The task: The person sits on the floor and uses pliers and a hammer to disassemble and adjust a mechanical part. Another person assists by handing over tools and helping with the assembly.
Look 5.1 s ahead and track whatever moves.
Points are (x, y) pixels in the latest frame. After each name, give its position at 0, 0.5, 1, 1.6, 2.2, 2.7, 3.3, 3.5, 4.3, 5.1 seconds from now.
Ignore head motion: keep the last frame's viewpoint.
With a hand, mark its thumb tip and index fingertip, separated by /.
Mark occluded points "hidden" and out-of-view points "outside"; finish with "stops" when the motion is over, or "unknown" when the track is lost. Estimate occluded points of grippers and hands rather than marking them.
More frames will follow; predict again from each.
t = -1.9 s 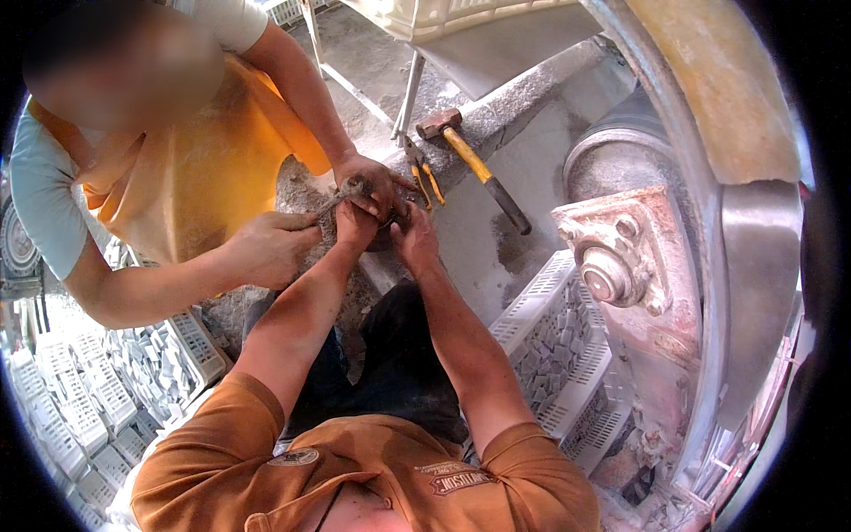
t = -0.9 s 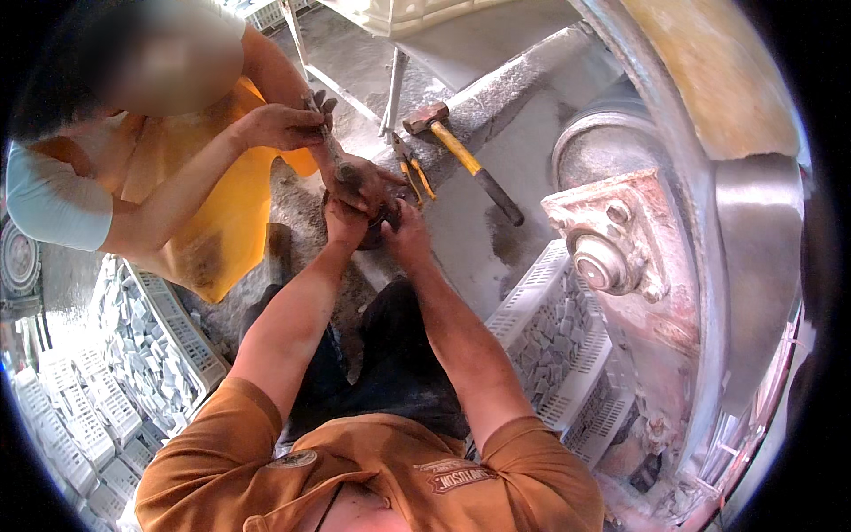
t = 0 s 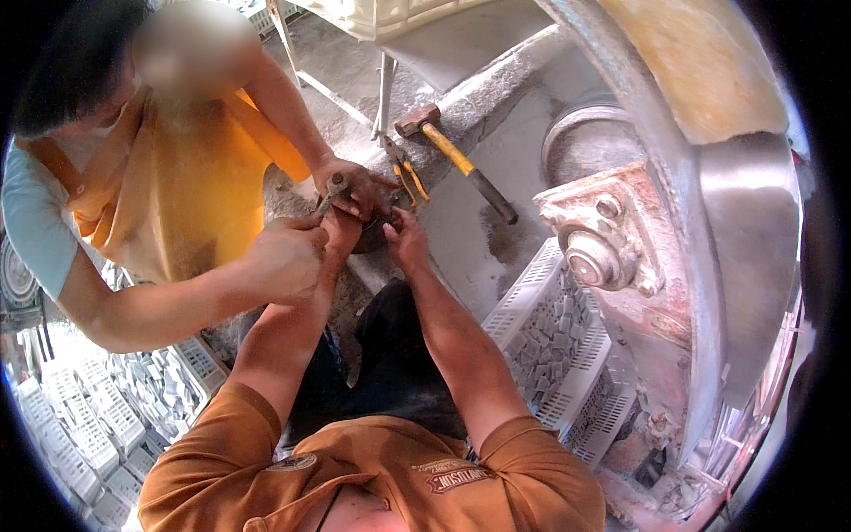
left hand: (355, 200)/(353, 196) (362, 204)/(349, 193) (354, 204)/(349, 197) (340, 199)/(331, 192) (346, 200)/(339, 196) (347, 210)/(344, 199) (349, 201)/(341, 195) (349, 202)/(340, 197) (354, 214)/(350, 189) (357, 213)/(352, 192)
right hand: (385, 226)/(397, 209) (388, 228)/(399, 211) (384, 225)/(394, 208) (380, 223)/(391, 208) (379, 224)/(390, 208) (380, 224)/(389, 207) (381, 224)/(392, 207) (382, 224)/(393, 207) (373, 216)/(373, 196) (364, 216)/(353, 185)

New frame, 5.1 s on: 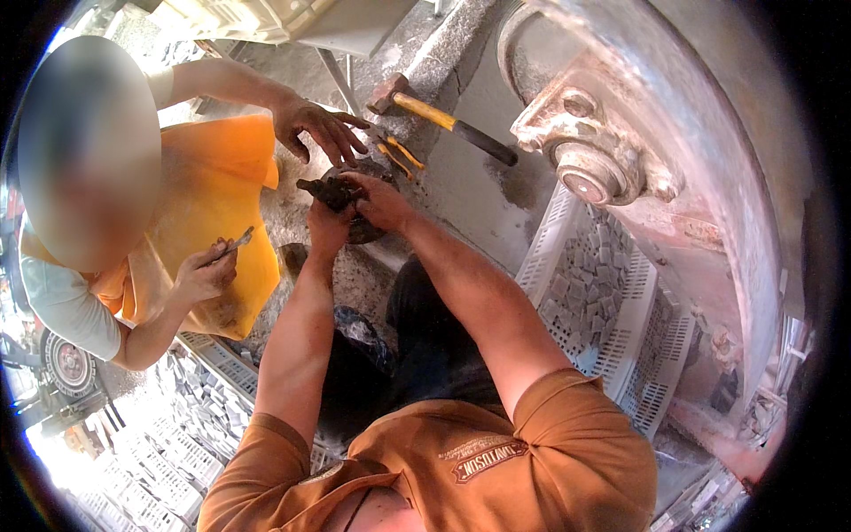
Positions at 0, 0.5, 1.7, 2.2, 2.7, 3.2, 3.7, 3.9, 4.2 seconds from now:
round dark metal motor part: (360, 221) (361, 218) (364, 216) (362, 218) (364, 210) (358, 207) stops
dark metal bearing puller: (331, 192) (328, 192) (330, 192) (327, 191) (332, 193) (313, 180) (285, 184) (299, 191) (290, 190)
left hand: (353, 203)/(343, 185) (351, 203)/(338, 187) (358, 196)/(349, 192) (353, 197)/(331, 184) (344, 205)/(330, 192) (341, 190)/(331, 181) (317, 200)/(310, 185) (315, 202)/(309, 182) (304, 200)/(302, 185)
right hand: (359, 204)/(338, 178) (358, 198)/(339, 180) (351, 211)/(349, 176) (348, 206)/(342, 179) (344, 207)/(338, 184) (337, 203)/(332, 181) (353, 196)/(343, 184) (339, 199)/(327, 190) (328, 200)/(321, 184)

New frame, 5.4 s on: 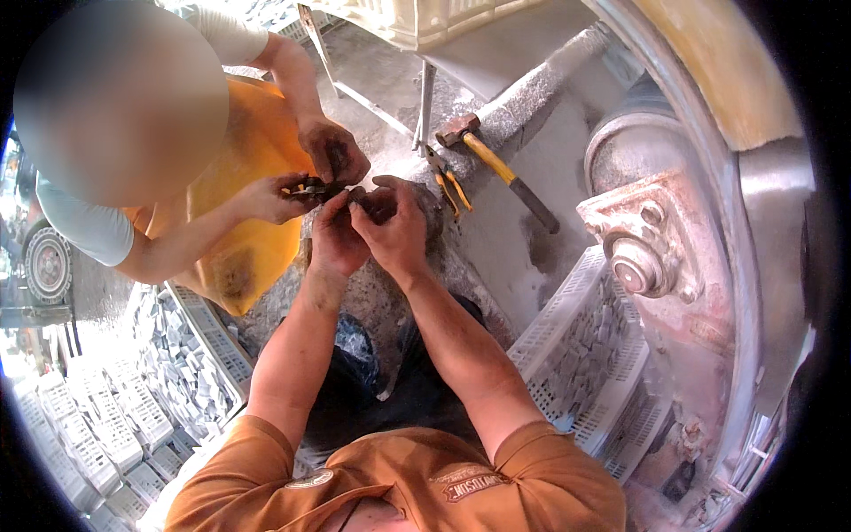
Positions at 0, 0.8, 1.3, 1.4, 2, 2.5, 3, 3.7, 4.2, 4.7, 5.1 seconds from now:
round dark metal motor part: (410, 219) (410, 219) (410, 219) (410, 219) (410, 219) (404, 219) (410, 224) (423, 236) (413, 233) stops
dark metal bearing puller: (348, 198) (336, 198) (332, 190) (327, 187) (284, 175) (382, 158) stops
left hand: (342, 196)/(366, 190) (347, 210)/(358, 199) (346, 203)/(360, 196) (342, 203)/(358, 196) (320, 176)/(341, 170) (369, 220)/(357, 219) (372, 214)/(371, 217) (388, 221)/(401, 233) (376, 217)/(377, 216) (386, 214)/(384, 211) (385, 213)/(384, 211)
right hand: (355, 207)/(377, 183) (366, 208)/(365, 185) (359, 199)/(358, 178) (358, 197)/(359, 179) (424, 217)/(418, 211) (441, 209)/(441, 215) (445, 213)/(443, 220) (436, 209)/(452, 219) (418, 192)/(433, 197) (413, 188)/(429, 190) (411, 188)/(428, 192)

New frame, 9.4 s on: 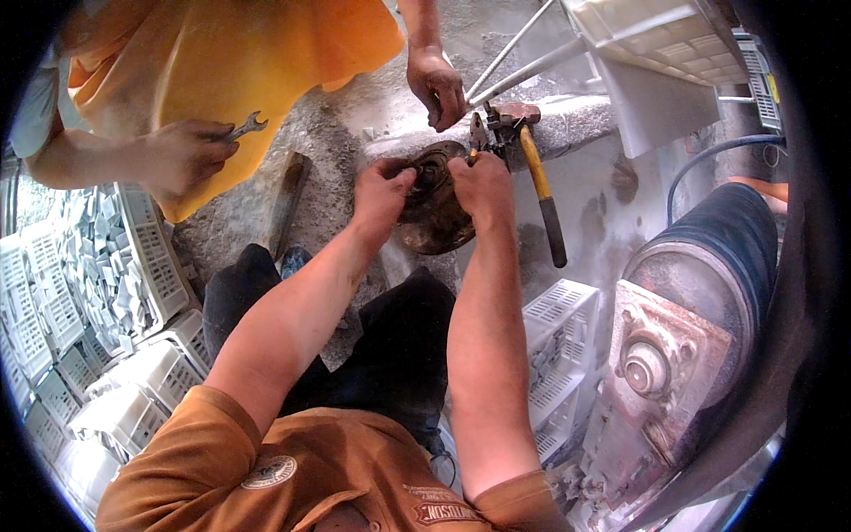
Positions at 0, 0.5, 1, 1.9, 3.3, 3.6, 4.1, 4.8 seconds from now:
round dark metal motor part: (429, 194) (430, 199) (440, 211) (401, 182) (412, 188) (418, 189) (418, 179) (407, 194)
yellow-handled pliers: (477, 140) (477, 140) (477, 140) (479, 154) (410, 156) (399, 150) (387, 155) (395, 132)
left hand: (413, 171)/(412, 167) (416, 172)/(406, 172) (426, 188)/(416, 184) (435, 180)/(423, 158) (438, 160)/(434, 172) (429, 158)/(427, 168) (410, 154)/(416, 168) (429, 146)/(428, 149)
right hand: (458, 160)/(471, 168) (456, 167)/(467, 174) (468, 189)/(473, 204) (464, 191)/(488, 186) (471, 202)/(470, 194) (492, 174)/(483, 178) (459, 152)/(471, 148) (442, 181)/(453, 153)

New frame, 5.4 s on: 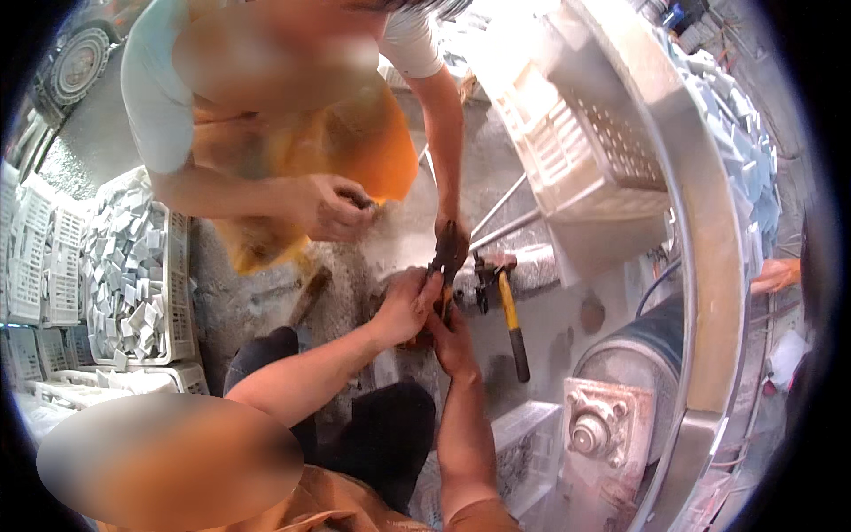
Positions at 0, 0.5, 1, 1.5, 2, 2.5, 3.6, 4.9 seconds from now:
yellow-handled pliers: (441, 277) (439, 319) (445, 318) (444, 319) (436, 319) stops
left hand: (442, 278)/(428, 286) (436, 301)/(425, 299) (433, 316)/(425, 305) stops
right hand: (427, 309)/(424, 294) (423, 345)/(422, 329) (423, 348)/(424, 338) (422, 346)/(424, 336) (418, 345)/(420, 334) (411, 344)/(416, 327) stops

